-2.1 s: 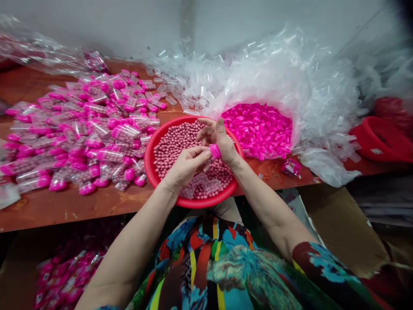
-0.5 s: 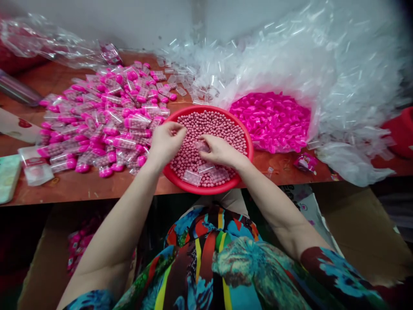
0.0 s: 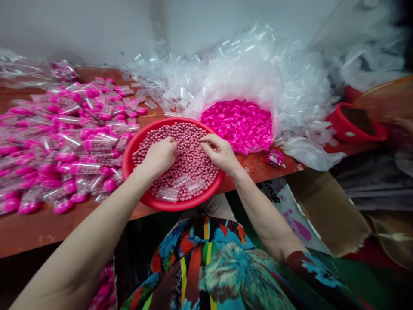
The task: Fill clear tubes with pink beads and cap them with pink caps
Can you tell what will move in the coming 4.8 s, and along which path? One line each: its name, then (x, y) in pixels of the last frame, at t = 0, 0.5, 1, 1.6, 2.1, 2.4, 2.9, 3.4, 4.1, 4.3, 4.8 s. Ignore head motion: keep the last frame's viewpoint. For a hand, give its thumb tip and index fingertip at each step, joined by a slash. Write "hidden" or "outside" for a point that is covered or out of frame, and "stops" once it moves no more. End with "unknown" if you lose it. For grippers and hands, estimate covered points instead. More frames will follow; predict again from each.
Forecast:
clear plastic tube: (176, 148) (192, 148) (190, 149) (186, 157) (185, 159) (186, 160) (185, 156) (184, 161) (185, 151) (180, 150) (189, 153)
left hand: (181, 155)/(179, 154) (196, 153)/(195, 148) (194, 146)/(197, 141) (191, 143)/(191, 153) (180, 140)/(192, 154) (180, 138)/(193, 158) (179, 138)/(191, 150) (177, 138)/(191, 154) (188, 160)/(191, 145) (185, 157)/(187, 145) (194, 151)/(193, 148)
right hand: (202, 145)/(199, 141) (234, 143)/(231, 139) (227, 137)/(230, 135) (228, 134)/(226, 133) (197, 156)/(188, 154) (195, 160)/(191, 161) (213, 146)/(209, 145) (192, 157)/(189, 158) (226, 146)/(225, 143) (225, 147)/(226, 146) (202, 143)/(199, 136)

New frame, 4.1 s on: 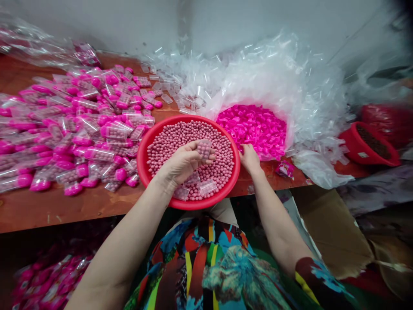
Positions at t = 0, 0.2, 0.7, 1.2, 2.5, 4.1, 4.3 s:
clear plastic tube: (205, 150) (200, 148) (208, 152) (207, 157) (208, 163) (137, 124) hidden
pink cap: hidden hidden (218, 140) (213, 146) (213, 156) (152, 125) hidden
clear plastic tube: (193, 178) (193, 178) (193, 178) hidden hidden (190, 173) (198, 156)
left hand: (207, 159)/(211, 145) (204, 156)/(207, 144) (214, 151)/(212, 148) (218, 155)/(217, 152) (221, 159)/(218, 164) (155, 124)/(143, 116) (195, 163)/(195, 158)
right hand: (239, 150)/(239, 147) (238, 150)/(239, 150) (221, 144)/(219, 136) (215, 150)/(214, 146) (214, 130)/(194, 127) (192, 180)/(190, 172) (197, 162)/(195, 148)

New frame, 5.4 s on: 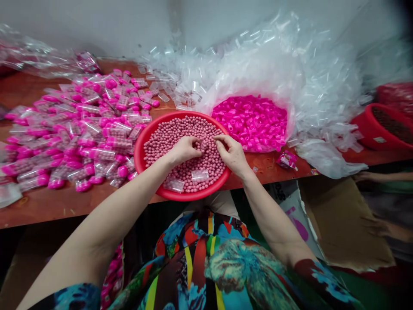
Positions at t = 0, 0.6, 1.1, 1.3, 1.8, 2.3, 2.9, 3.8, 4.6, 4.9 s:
clear plastic tube: (201, 146) (193, 152) (189, 157) (189, 160) (187, 161) (186, 163) (187, 154) (205, 148) (194, 150) (197, 150)
left hand: (202, 154)/(203, 151) (193, 144)/(199, 146) (181, 133)/(199, 155) (184, 135)/(202, 158) (176, 133)/(199, 154) (179, 135)/(194, 158) (179, 134)/(194, 153) (203, 136)/(211, 144) (208, 140)/(204, 142) (205, 142)/(202, 143)
right hand: (217, 143)/(212, 140) (204, 150)/(191, 144) (195, 151)/(196, 148) (192, 153)/(191, 154) (194, 151)/(191, 149) (194, 160)/(191, 160) (202, 149)/(192, 144) (251, 138)/(254, 136) (207, 144)/(201, 134) (209, 147)/(206, 147)

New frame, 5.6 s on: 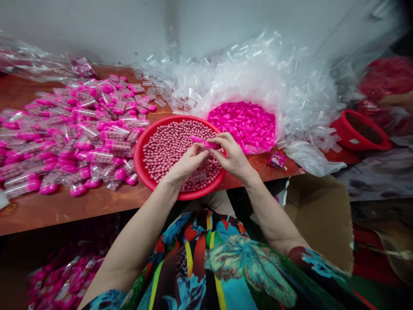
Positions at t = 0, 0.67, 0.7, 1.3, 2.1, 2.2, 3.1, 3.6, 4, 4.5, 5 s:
pink cap: (203, 142) (204, 138) (204, 137) (201, 139) (199, 135) (197, 136) (198, 138) (208, 140) (203, 140) (205, 145) (201, 141)
left hand: (212, 151)/(211, 148) (212, 147)/(210, 149) (211, 146)/(210, 148) (208, 143)/(206, 145) (206, 143)/(202, 144) (207, 142)/(202, 143) (204, 145)/(204, 145) (206, 145)/(206, 147) (203, 142)/(204, 144) (210, 146)/(210, 151) (203, 142)/(204, 148)
right hand: (211, 149)/(207, 143) (212, 144)/(209, 142) (212, 144)/(209, 142) (209, 144)/(204, 143) (208, 144)/(200, 140) (208, 143)/(200, 139) (208, 147)/(201, 146) (209, 140)/(205, 132) (196, 157)/(199, 135) (200, 160)/(200, 140) (196, 156)/(196, 137)

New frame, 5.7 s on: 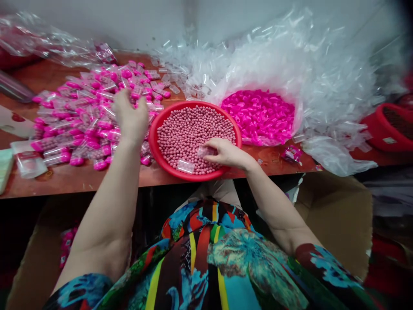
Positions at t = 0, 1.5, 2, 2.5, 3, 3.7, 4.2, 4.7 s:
clear plastic tube: (204, 152) (207, 121) (204, 132) (196, 133) (195, 139) (194, 138) (205, 142) (200, 139)
pink cap: hidden hidden (247, 112) (197, 123) (197, 125) (194, 124) (207, 133) (201, 129)
left hand: (164, 107)/(155, 98) (211, 127)/(210, 124) (201, 127)/(206, 124) (203, 133)/(203, 130) (200, 131)/(198, 130) (203, 132)/(201, 129) (213, 140)/(210, 140) (205, 132)/(205, 130)
right hand: (205, 157)/(202, 150) (240, 117)/(239, 119) (240, 111)/(242, 111) (209, 130)/(204, 130) (206, 131)/(203, 124) (203, 131)/(196, 130) (202, 113)/(197, 120) (196, 145)/(201, 127)

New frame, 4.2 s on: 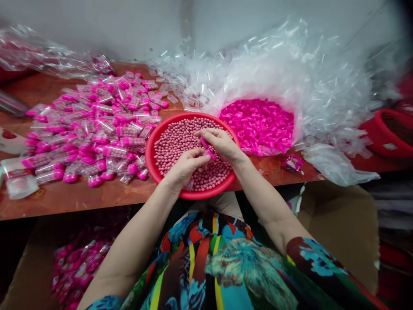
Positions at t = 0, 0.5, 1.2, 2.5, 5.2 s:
left hand: (214, 157)/(211, 156) (206, 148)/(205, 146) (210, 150)/(210, 157) unknown
right hand: (202, 129)/(197, 135) (195, 159)/(201, 142) (199, 162)/(201, 145) unknown

